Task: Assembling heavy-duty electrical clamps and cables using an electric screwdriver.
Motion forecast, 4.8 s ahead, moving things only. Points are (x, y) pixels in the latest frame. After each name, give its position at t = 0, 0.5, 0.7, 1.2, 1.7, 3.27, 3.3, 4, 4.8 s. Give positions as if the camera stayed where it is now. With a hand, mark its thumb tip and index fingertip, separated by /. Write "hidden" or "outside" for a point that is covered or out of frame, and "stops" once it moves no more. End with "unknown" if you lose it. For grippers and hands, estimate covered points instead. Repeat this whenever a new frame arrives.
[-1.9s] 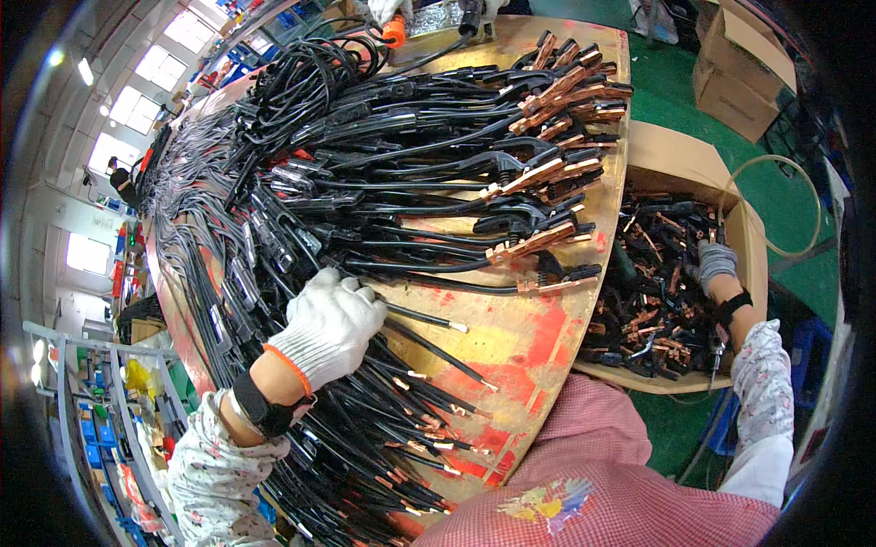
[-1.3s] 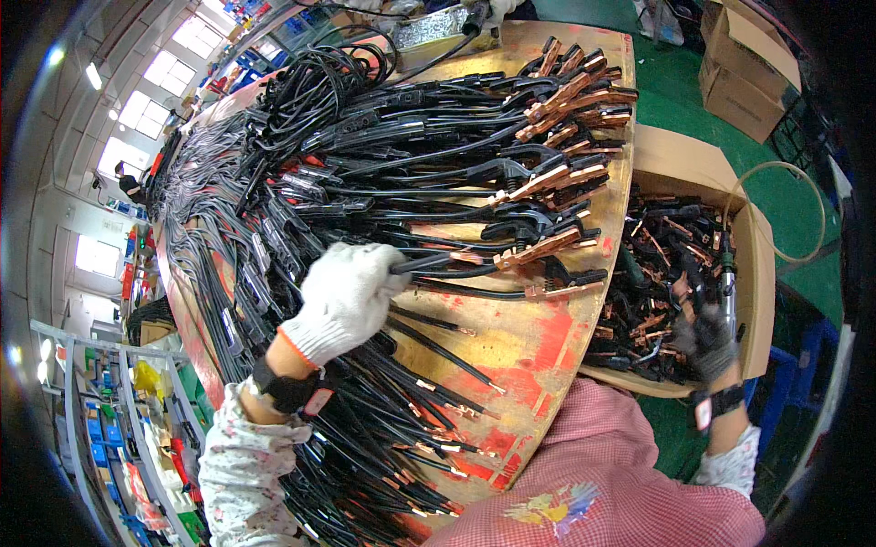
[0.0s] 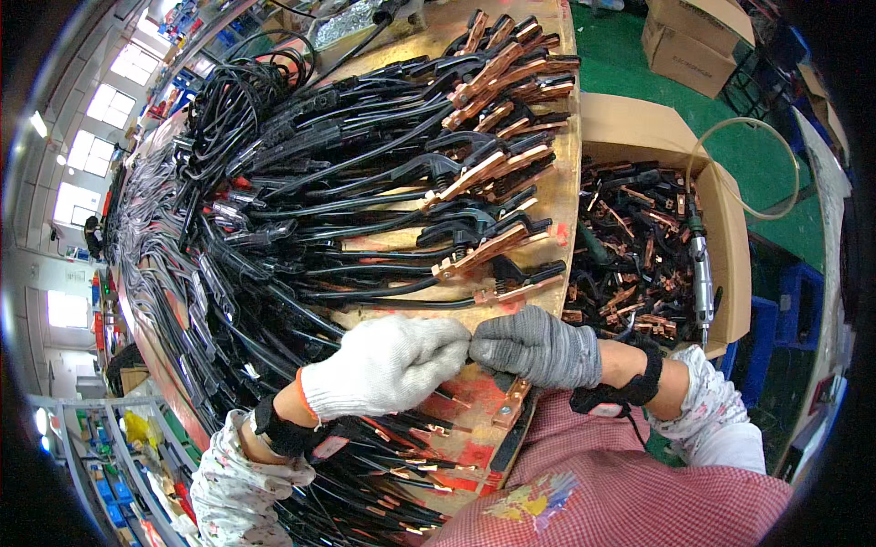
silver and green powered screwdriver: (701, 271) (701, 271) (701, 271) (701, 271) (701, 271) (493, 361) (447, 370) (612, 403) (719, 256)
copper and black clamp: (509, 390) (498, 349) (495, 348) (481, 356) (466, 358) (495, 336) (494, 334) (485, 336) (501, 209)
black cable with stripped end: (328, 335) (334, 337) (335, 336) (338, 343) (330, 334) (350, 339) (350, 338) (349, 330) (363, 252)
left hand: (458, 355)/(456, 352) (453, 347)/(456, 347) (455, 349)/(455, 347) (462, 361)/(455, 366) (447, 370)/(437, 359) (477, 356)/(467, 335) (478, 355)/(467, 336) (466, 350)/(462, 333) (473, 261)/(471, 187)
right hand: (475, 353)/(468, 359) (490, 368)/(497, 337) (481, 366)/(490, 335) (482, 371)/(480, 342) (469, 370)/(467, 341) (527, 345)/(533, 239) (535, 347)/(533, 233) (504, 358)/(508, 290) (688, 278)/(695, 253)

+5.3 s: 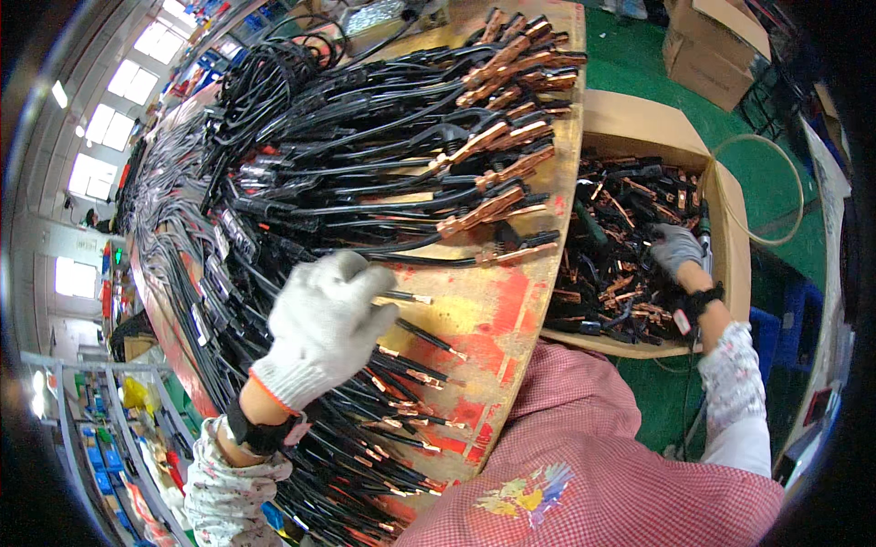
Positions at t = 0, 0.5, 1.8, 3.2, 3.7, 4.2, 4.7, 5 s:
silver and green powered screwdriver: (705, 249) (705, 249) (705, 249) (706, 264) (693, 280) (564, 230) (570, 228) (585, 258)
copper and black clamp: hidden (661, 234) (473, 308) (483, 314) (479, 297) (454, 302) (467, 296) (459, 303)
black cable with stripped end: (390, 294) (410, 295) (411, 309) (424, 322) (419, 305) (337, 296) (341, 301) (340, 303)
left hand: (381, 311)/(383, 282) (384, 290)/(383, 284) (427, 314)/(433, 311) (441, 340)/(445, 303) (443, 315)/(445, 288) (436, 315)/(444, 296) (447, 314)/(444, 300) (447, 312)/(447, 297)
right hand: (657, 243)/(656, 226) (673, 252)/(659, 234) (480, 322)/(475, 296) (683, 280)/(707, 250) (695, 256)/(689, 249) (451, 277)/(447, 247) (454, 276)/(459, 235) (467, 287)/(460, 268)

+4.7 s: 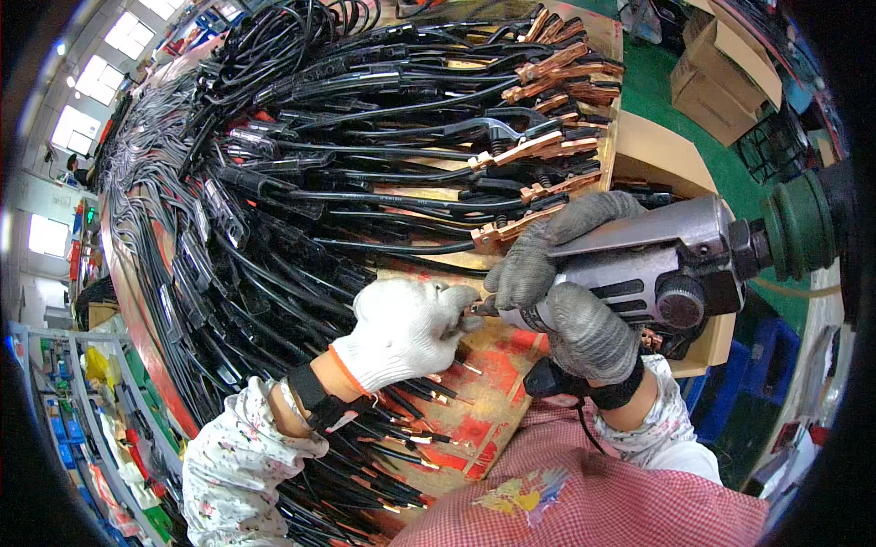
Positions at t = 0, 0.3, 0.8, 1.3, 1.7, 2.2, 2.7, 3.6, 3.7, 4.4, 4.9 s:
silver and green powered screwdriver: (650, 267) (655, 297) (694, 258) (696, 304) stops
copper and black clamp: (486, 306) (477, 314) (506, 240) (531, 269) (522, 301) stops
copper and black clamp: hidden hidden hidden hidden hidden hidden hidden hidden (624, 240) (508, 357) (498, 356)
black cable with stripped end: (342, 297) (342, 300) (429, 255) (368, 265) (421, 294) stops
black cable with stripped end: hidden hidden hidden hidden hidden hidden hidden (458, 328) (461, 327) (451, 357) (480, 346)
left hand: (461, 323)/(459, 308) (462, 321)/(463, 305) (462, 257)/(459, 242) (483, 320)/(475, 264) (446, 467)/(441, 445) (352, 349)/(344, 344) (367, 462)/(369, 427) (455, 338)/(454, 319) (462, 338)/(466, 317) (473, 365)/(478, 350) (485, 364)/(472, 365)
right hand: (512, 296)/(519, 249) (522, 309)/(512, 286) (680, 244)/(676, 240) (620, 294)/(626, 277) (467, 339)/(466, 318) (466, 345)/(470, 320) (457, 340)/(463, 322) (603, 234)/(619, 229) (606, 241)/(621, 233) (509, 373)/(513, 344) (497, 368)/(493, 346)

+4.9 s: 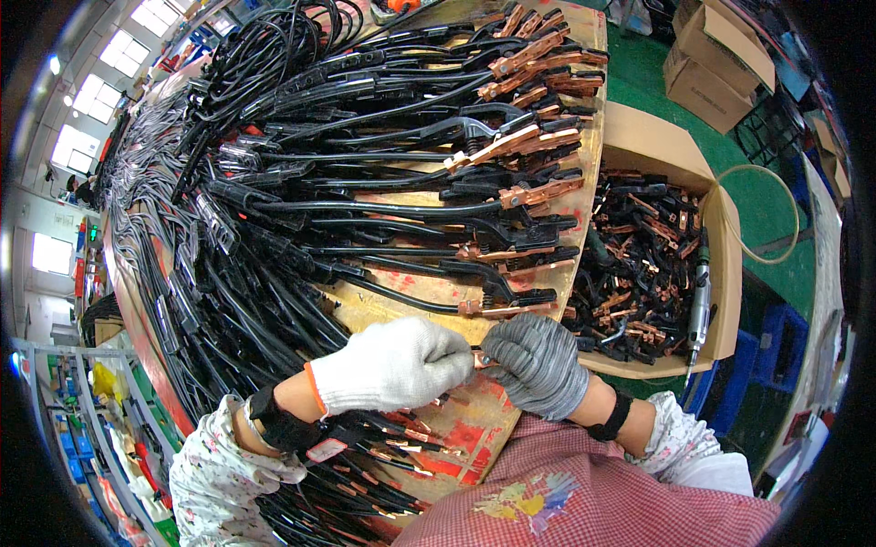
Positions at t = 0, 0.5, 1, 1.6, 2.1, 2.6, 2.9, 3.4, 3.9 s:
silver and green powered screwdriver: (699, 298) (699, 298) (699, 298) (694, 272) (687, 264) (675, 297) (665, 320) (693, 300) (699, 273)
copper and black clamp: (487, 360) (472, 359) (474, 353) (508, 352) (510, 328) (498, 341) (498, 345) (511, 347) (521, 306)
black cable with stripped end: (465, 350) (446, 355) (449, 356) (452, 355) (451, 343) (345, 354) (349, 356) (343, 356) (358, 321)
left hand: (470, 368)/(460, 370) (436, 369)/(431, 357) (451, 371)/(446, 354) (483, 373)/(471, 339) (479, 352)/(475, 323) (474, 360)/(469, 334) (474, 365)/(473, 340) (472, 353)/(467, 334) (505, 302)/(500, 224)
right hand: (487, 372)/(481, 349) (474, 373)/(475, 348) (475, 371)/(471, 343) (682, 300)/(707, 274) (700, 235)/(659, 188) (601, 324)/(599, 248) (572, 363)/(579, 289) (583, 334)/(562, 301) (679, 283)/(686, 275)

